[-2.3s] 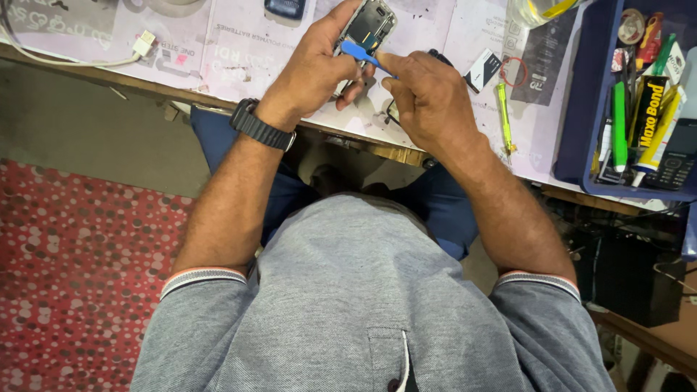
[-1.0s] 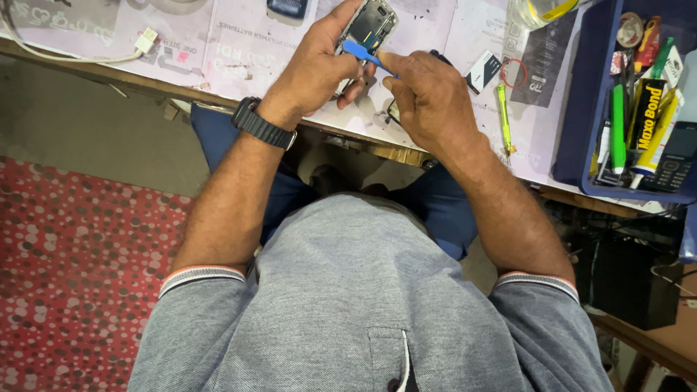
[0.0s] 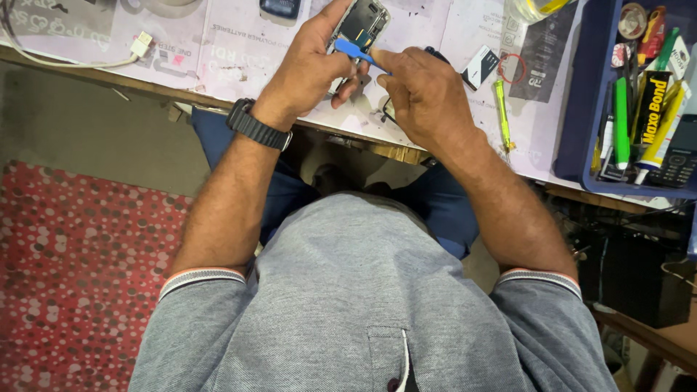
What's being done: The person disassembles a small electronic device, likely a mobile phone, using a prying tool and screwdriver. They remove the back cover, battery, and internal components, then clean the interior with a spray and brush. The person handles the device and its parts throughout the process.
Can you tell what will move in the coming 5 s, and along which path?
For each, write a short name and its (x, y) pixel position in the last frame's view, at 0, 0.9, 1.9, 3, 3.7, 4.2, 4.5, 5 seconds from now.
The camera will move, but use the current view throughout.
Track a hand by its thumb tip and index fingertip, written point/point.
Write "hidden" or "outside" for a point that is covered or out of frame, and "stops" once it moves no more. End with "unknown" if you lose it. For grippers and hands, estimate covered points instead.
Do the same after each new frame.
blue toothbrush: (387, 70) (375, 57) (388, 51) (433, 56) (432, 49) outside (464, 12) (464, 12)
left hand: (349, 68)/outside (344, 68)/(374, 12) (350, 69)/(379, 8) (356, 64)/(382, 9) (354, 67)/(382, 11) (344, 18)/(374, 21) (330, 8)/(373, 13) (326, 4)/(372, 15)
right hand: (385, 78)/(377, 53) (382, 73)/(377, 43) (396, 66)/(388, 39) (409, 73)/(404, 46) (408, 73)/(407, 49) (474, 17)/outside (354, 86)/(366, 58) (344, 85)/(352, 58)

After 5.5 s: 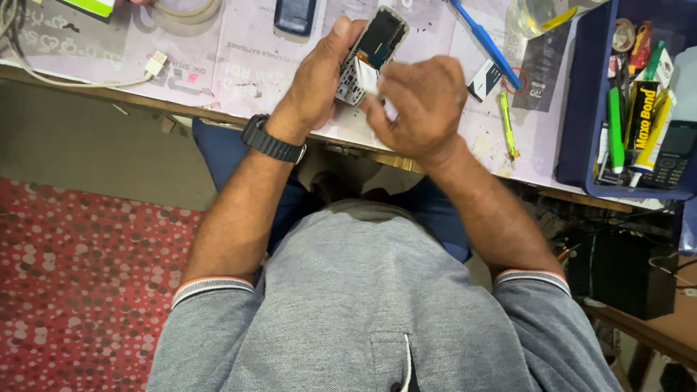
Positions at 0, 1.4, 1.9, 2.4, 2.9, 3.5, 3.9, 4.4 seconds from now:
opened phone body with circuit board and screen: (371, 57) (367, 49) (344, 39) (344, 41) (362, 41) (372, 47) stops
black phone front cover with keypad: (448, 92) (448, 92) (448, 92) (428, 78) (453, 77) stops
left hand: (336, 20)/(390, 32) (365, 46)/(363, 18) (326, 13)/(349, 15) (320, 13)/(356, 17) (363, 38)/(349, 31) (364, 52)/(367, 46) (364, 60)/(364, 52) (366, 61)/(366, 51)
right hand: (370, 88)/(385, 79) (369, 66)/(378, 37) (351, 82)/(353, 60) (393, 118)/(391, 105) (347, 95)/(364, 61) (384, 70)/(384, 58) (391, 66)/(389, 58) (394, 66)/(390, 58)

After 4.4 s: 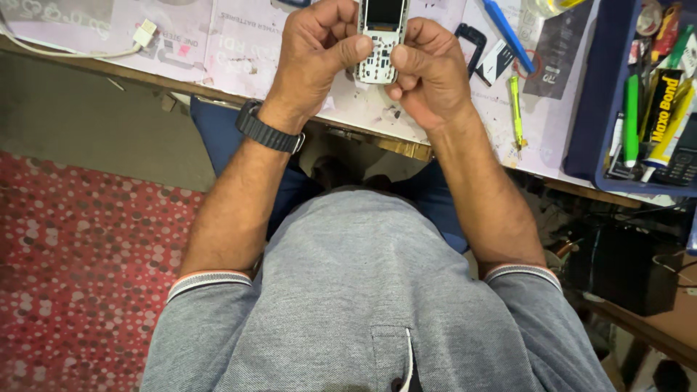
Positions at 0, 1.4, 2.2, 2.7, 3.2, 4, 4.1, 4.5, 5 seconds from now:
opened phone body with circuit board and screen: (380, 32) (374, 16) (355, 20) (359, 27) (354, 30) (356, 56) stops
yellow-green precision screwdriver: (516, 111) (516, 111) (516, 111) (516, 111) (515, 98) (514, 72) (481, 59) (434, 52) (406, 69)
left hand: (370, 42)/(370, 32) (355, 18)/(373, 8) outside/(355, 5) (325, 3)/(364, 13) (344, 12)/(360, 12) (334, 9)/(378, 30) (335, 10)/(378, 28) (337, 15)/(380, 17) (336, 14)/(373, 27)
right hand: (400, 49)/(395, 40) (379, 28)/outside (346, 95)/(370, 78) (355, 95)/(364, 81) (492, 87)/(505, 78) (494, 72)/(502, 61) (467, 61)/(478, 44) (415, 50)/(433, 35) (395, 57)/(410, 46)

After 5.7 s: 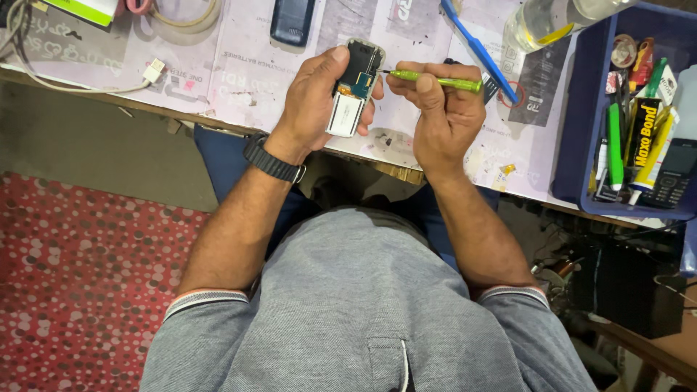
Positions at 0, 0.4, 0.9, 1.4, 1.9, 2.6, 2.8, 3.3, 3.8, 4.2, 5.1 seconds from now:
yellow-green precision screwdriver: (432, 79) (435, 79) (434, 79) (436, 78) (436, 75) (415, 69) (413, 64) (403, 55) (386, 13) (430, 29) (383, 66)
left hand: (336, 47)/(373, 65) (337, 46)/(374, 63) (337, 45)/(375, 64) (338, 44)/(376, 65) (335, 42)/(382, 60) (341, 44)/(382, 67) (343, 45)/(384, 68) (364, 67)/(392, 48) (358, 58)/(386, 68) (344, 45)/(391, 44) (345, 57)/(387, 48)
right hand: (429, 79)/(432, 68) (432, 80)/(434, 70) (433, 81)/(435, 70) (439, 77)/(438, 67) (442, 74)/(439, 65) (406, 69)/(412, 54) (396, 64)/(403, 48) (388, 62)/(384, 50) (375, 41)/(379, 28) (410, 32)/(410, 23) (370, 66)/(374, 52)

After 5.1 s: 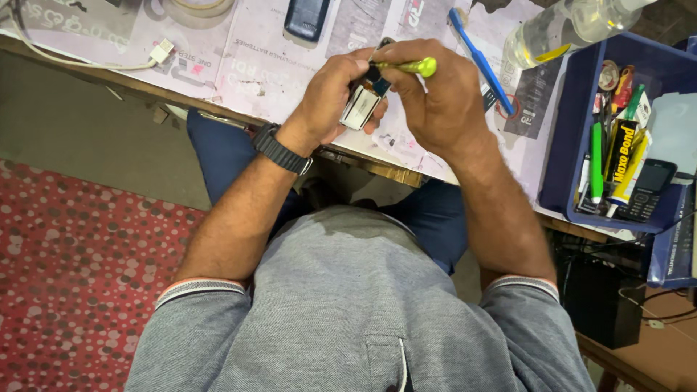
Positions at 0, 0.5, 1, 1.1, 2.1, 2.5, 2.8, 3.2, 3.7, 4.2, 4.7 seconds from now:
opened phone body with circuit board and screen: (370, 86) (370, 91) (367, 82) (370, 83) (342, 81) (319, 80) (324, 81) (329, 80) (367, 81) (373, 98) (380, 100)
yellow-green precision screwdriver: (403, 66) (389, 31) (478, 128) (481, 148) (518, 142) (514, 146) (514, 146) (514, 146) (514, 146) hidden hidden
black tweezers: hidden hidden hidden hidden (611, 161) (611, 161) (611, 161) (587, 149) outside (484, 93) (441, 89)
left hand: (357, 59)/(396, 54) (362, 64)/(387, 63) (356, 58)/(386, 57) (358, 58)/(388, 58) (328, 60)/(349, 72) (303, 54)/(328, 70) (309, 54)/(333, 68) (314, 56)/(338, 68) (353, 59)/(386, 56) (359, 72)/(397, 75) (371, 82)/(405, 83)
right hand: (388, 67)/(394, 54) (380, 53)/(385, 40) (462, 143)/(483, 112) (469, 155)/(486, 133) (497, 156)/(510, 148) (581, 188)/(595, 179) (560, 184)/(568, 178) (545, 156)/(561, 142) (656, 145)/(673, 126) (448, 93)/(440, 89) (423, 100)/(424, 87)

